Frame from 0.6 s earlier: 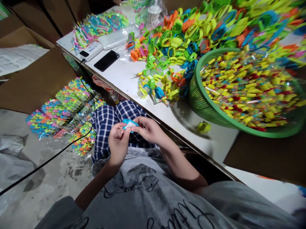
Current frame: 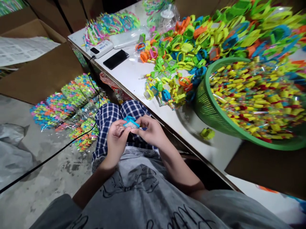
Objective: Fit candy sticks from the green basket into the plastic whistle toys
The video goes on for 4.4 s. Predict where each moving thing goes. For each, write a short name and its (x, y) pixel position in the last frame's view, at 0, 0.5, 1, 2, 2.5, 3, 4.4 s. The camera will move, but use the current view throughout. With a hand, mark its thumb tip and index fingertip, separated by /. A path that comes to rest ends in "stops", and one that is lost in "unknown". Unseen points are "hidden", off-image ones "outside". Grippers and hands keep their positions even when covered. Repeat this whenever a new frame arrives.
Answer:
blue plastic whistle toy: (131, 123) (128, 123) (131, 122) (131, 115) (141, 110) (142, 100) (148, 104)
yellow and red candy sticks: hidden hidden hidden (145, 122) (161, 110) (157, 100) (167, 110)
left hand: (131, 126)/(126, 122) (129, 125)/(122, 123) (131, 124)/(123, 122) (127, 114)/(123, 114) (143, 115)/(146, 101) (143, 104)/(144, 93) (144, 103)/(147, 103)
right hand: (131, 129)/(136, 129) (132, 122)/(127, 125) (135, 124)/(129, 121) (139, 127)/(139, 111) (155, 111)/(156, 110) (152, 99)/(153, 101) (159, 111)/(154, 106)

